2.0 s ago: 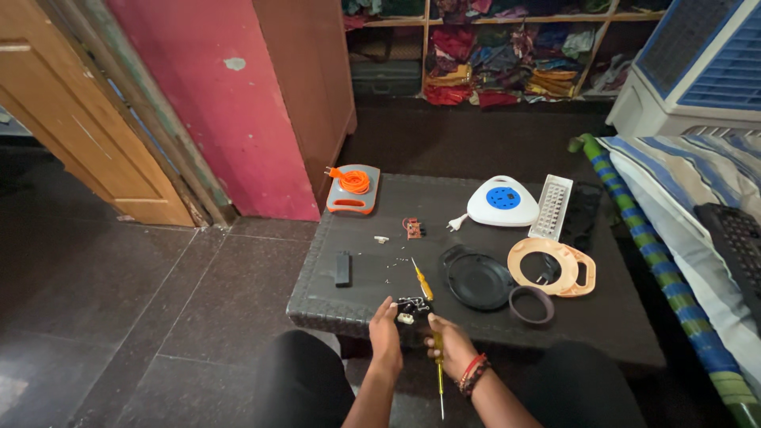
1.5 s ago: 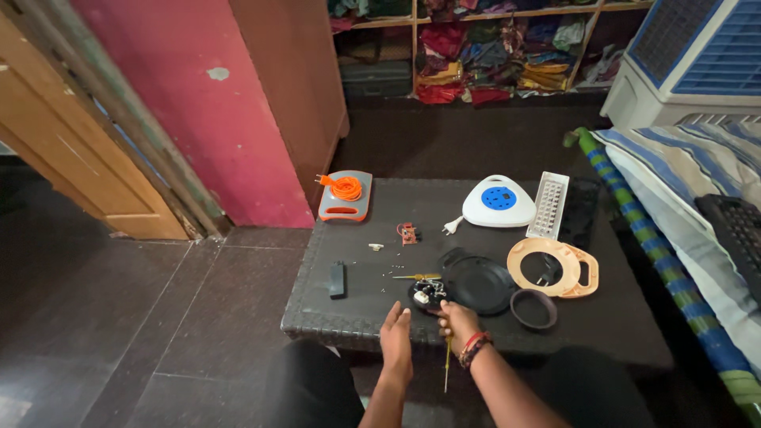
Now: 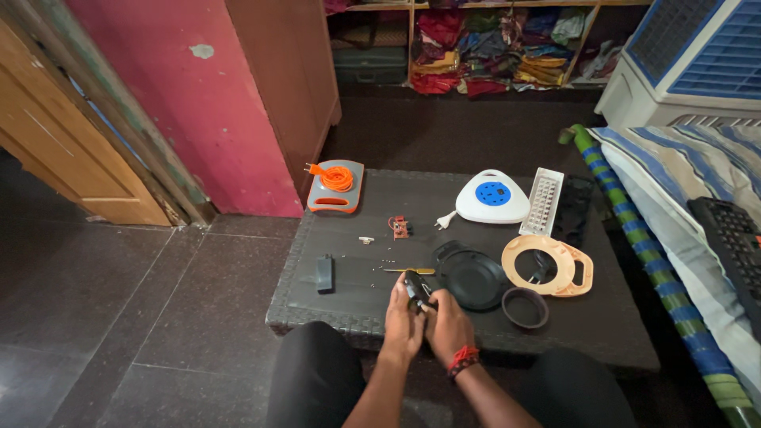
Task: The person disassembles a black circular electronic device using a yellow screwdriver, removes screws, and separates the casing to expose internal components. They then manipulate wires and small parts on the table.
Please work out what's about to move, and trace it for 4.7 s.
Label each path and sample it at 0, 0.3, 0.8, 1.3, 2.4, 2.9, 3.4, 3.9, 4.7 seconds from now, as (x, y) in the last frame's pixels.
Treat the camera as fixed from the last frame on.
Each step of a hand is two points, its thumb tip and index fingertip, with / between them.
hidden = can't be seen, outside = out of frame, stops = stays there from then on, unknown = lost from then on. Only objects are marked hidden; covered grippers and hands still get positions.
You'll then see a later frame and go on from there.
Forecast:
long yellow screwdriver: hidden hidden hidden hidden (469, 364) (476, 369) (475, 371) (472, 355) (563, 279)
round black socket faceplate: (416, 290) (418, 292) (431, 297) (452, 291) stops
black socket block with metal contacts: (411, 288) (411, 290) (410, 294) (375, 294) (467, 296) (477, 305) (477, 304) (478, 283) (413, 316)
left hand: (401, 286)/(407, 274) (407, 291)/(411, 280) (413, 301)/(407, 287) (369, 294)/(366, 284) (444, 334)/(421, 302) (429, 322)/(418, 285) (391, 303)/(372, 276) (417, 281)/(401, 258) (427, 329)/(417, 311)
right hand: (428, 306)/(434, 299) (425, 306)/(434, 300) (438, 301)/(449, 299) (462, 301)/(472, 304) (473, 292)/(466, 299) (484, 297)/(476, 304) (487, 297)/(479, 308) (486, 281)/(481, 290) (546, 279)/(540, 264)

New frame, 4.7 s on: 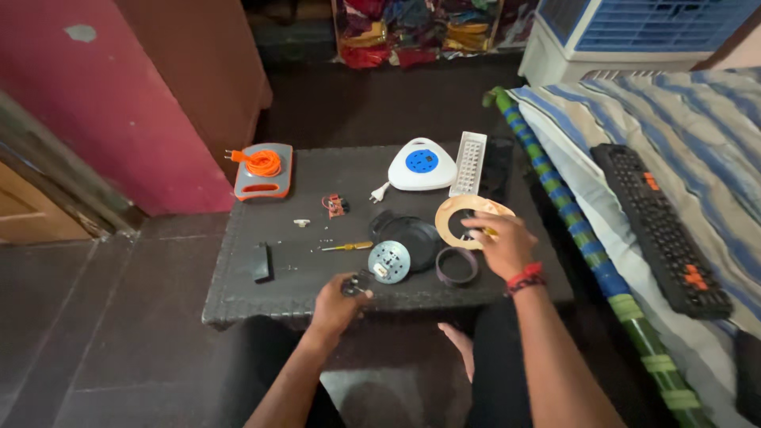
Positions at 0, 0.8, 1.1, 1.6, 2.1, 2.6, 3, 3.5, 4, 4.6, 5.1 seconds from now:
long yellow screwdriver: (489, 233) (544, 236) (539, 246) (530, 264) stops
round black socket faceplate: (389, 262) (397, 256) (402, 253) (383, 260) (364, 266) (345, 273) stops
black socket block with metal contacts: (356, 285) (390, 254) (404, 262) (378, 269) (367, 259) (412, 258) (400, 262) (404, 266) (390, 273) (380, 258) (374, 246)
black circular casing: (409, 240) (409, 240) (409, 240) (409, 240) (409, 240) (409, 240) (409, 240) (409, 240) (409, 240) (413, 239) (426, 244)
left hand: (369, 295)/(359, 280) (391, 262)/(385, 246) (401, 268)/(399, 249) (371, 277)/(371, 259) (364, 269)/(365, 250) (415, 268)/(402, 249) (412, 272)/(403, 255) (408, 271)/(406, 261) (393, 267)/(390, 266) (375, 256)/(376, 244) (371, 241)/(373, 235)
right hand: (477, 236)/(471, 222) (529, 250)/(527, 249) (526, 269)/(510, 262) (451, 256)/(455, 246) (413, 277)/(425, 261) (421, 272)/(422, 252) (449, 243)/(457, 231) (462, 270)/(475, 263) (448, 253)/(456, 245) (413, 273)/(415, 264) (429, 275)/(432, 265)

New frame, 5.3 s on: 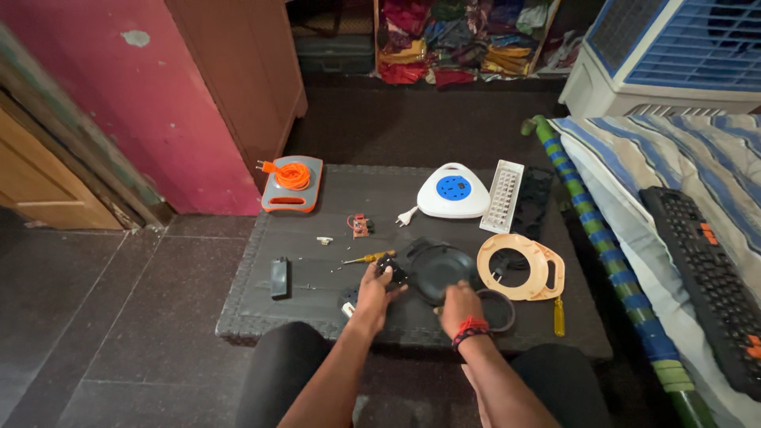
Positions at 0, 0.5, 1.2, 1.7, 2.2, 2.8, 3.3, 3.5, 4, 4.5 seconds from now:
black socket block with metal contacts: (391, 272) (429, 297) (440, 295) (430, 293) (424, 294) (404, 306) (407, 289) (394, 288) (407, 289) (407, 289)
left hand: (389, 270)/(392, 259) (422, 292)/(424, 289) (415, 304)/(426, 277) (413, 319)/(408, 294) (420, 308)/(417, 290) (406, 321)/(392, 292) (403, 310)/(402, 285) (395, 303)/(392, 283) (359, 268)/(353, 252) (391, 278)/(390, 262)
right hand: (437, 310)/(445, 295) (433, 316)/(441, 277) (448, 304)/(437, 281) (434, 291)/(427, 299) (442, 297)/(433, 302) (479, 289)/(487, 283) (459, 288)/(463, 281) (442, 276)/(445, 265) (474, 260)/(475, 248) (539, 271)/(560, 254)

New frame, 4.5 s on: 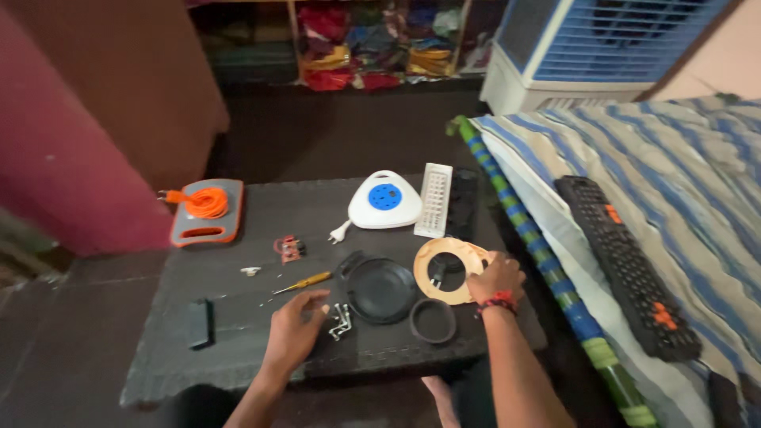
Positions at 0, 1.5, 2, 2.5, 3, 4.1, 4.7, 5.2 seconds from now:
beige ring cover with handle: (453, 270) (389, 233) stops
black power cord with plug: (446, 271) (443, 265) (407, 277) (352, 342) (335, 343) (341, 347) (337, 337) (349, 347)
left hand: (324, 308)/(322, 291) (374, 364)/(379, 333) (386, 327)/(368, 289) (350, 341)/(352, 324) (329, 345)/(333, 334) (323, 341)/(328, 319) (324, 343)/(325, 322) (333, 334)/(328, 324)
right hand: (473, 274)/(490, 255) (450, 286)/(452, 272) (430, 270)/(422, 282) (378, 325)/(380, 300) (351, 344)/(355, 300) (356, 329)/(362, 333) (376, 302)/(367, 320) (376, 326)/(357, 312)

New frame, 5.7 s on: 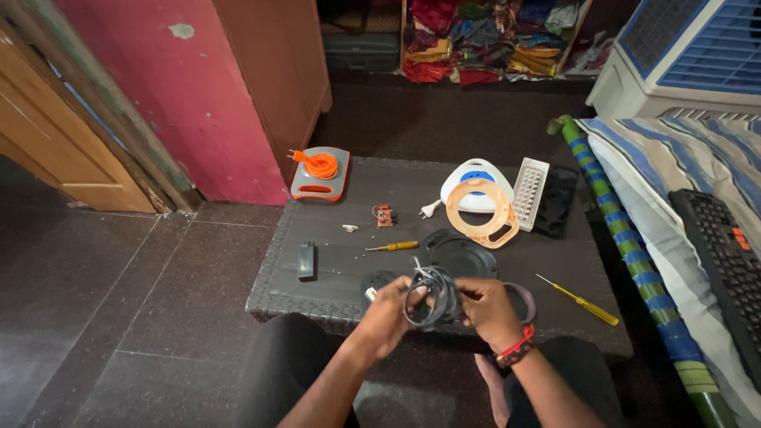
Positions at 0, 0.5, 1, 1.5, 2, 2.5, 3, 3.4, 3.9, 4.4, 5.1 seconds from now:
black power cord with plug: (432, 298) (428, 310) (427, 297) (417, 301) (417, 293) (409, 287) (410, 289) (391, 280) (410, 312) (400, 316) (283, 302)
left hand: (421, 284)/(423, 290) (416, 292)/(416, 282) (423, 299)/(414, 272) (412, 288)/(417, 295) (413, 290)/(417, 298) (400, 276)/(413, 280) (402, 286)/(404, 288) (382, 279)/(388, 277) (412, 291)/(428, 266) (391, 289)/(418, 258) (240, 277)/(275, 256)
right hand: (450, 297)/(441, 295) (441, 294)/(441, 293) (433, 311)/(437, 277) (455, 285)/(450, 280) (419, 310)/(434, 297) (454, 290)/(447, 278) (459, 310)/(440, 302) (505, 280)/(511, 310) (489, 276)/(483, 267) (464, 278)/(463, 284) (748, 322)/(706, 310)

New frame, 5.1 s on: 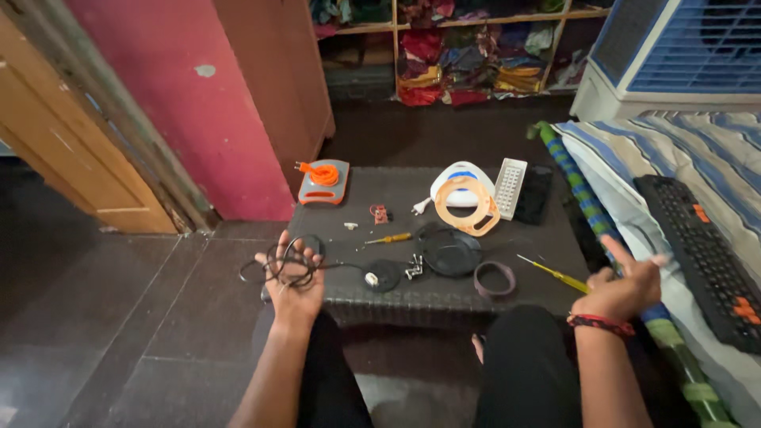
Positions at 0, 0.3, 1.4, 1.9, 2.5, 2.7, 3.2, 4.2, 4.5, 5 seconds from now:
black power cord with plug: (291, 266) (327, 256) (410, 280) (414, 301) (412, 317) (448, 337) (455, 300) (475, 293) (454, 302) (439, 312)
left hand: (256, 253)/(284, 237) (296, 233)/(328, 226) (410, 275)/(409, 265) (410, 288)/(408, 265) (373, 292)/(367, 281) (374, 292)/(368, 282) (457, 309)/(459, 307) (402, 309)/(405, 309) (397, 311)/(409, 340) (352, 296)/(383, 276)
right hand: (666, 258)/(638, 256) (613, 227)/(592, 242) (500, 224)/(516, 214) (420, 295)/(413, 286) (518, 254)/(509, 252) (531, 258)/(524, 254) (473, 289)/(460, 288) (569, 261)/(535, 262) (531, 247)/(469, 262) (517, 258)/(480, 288)

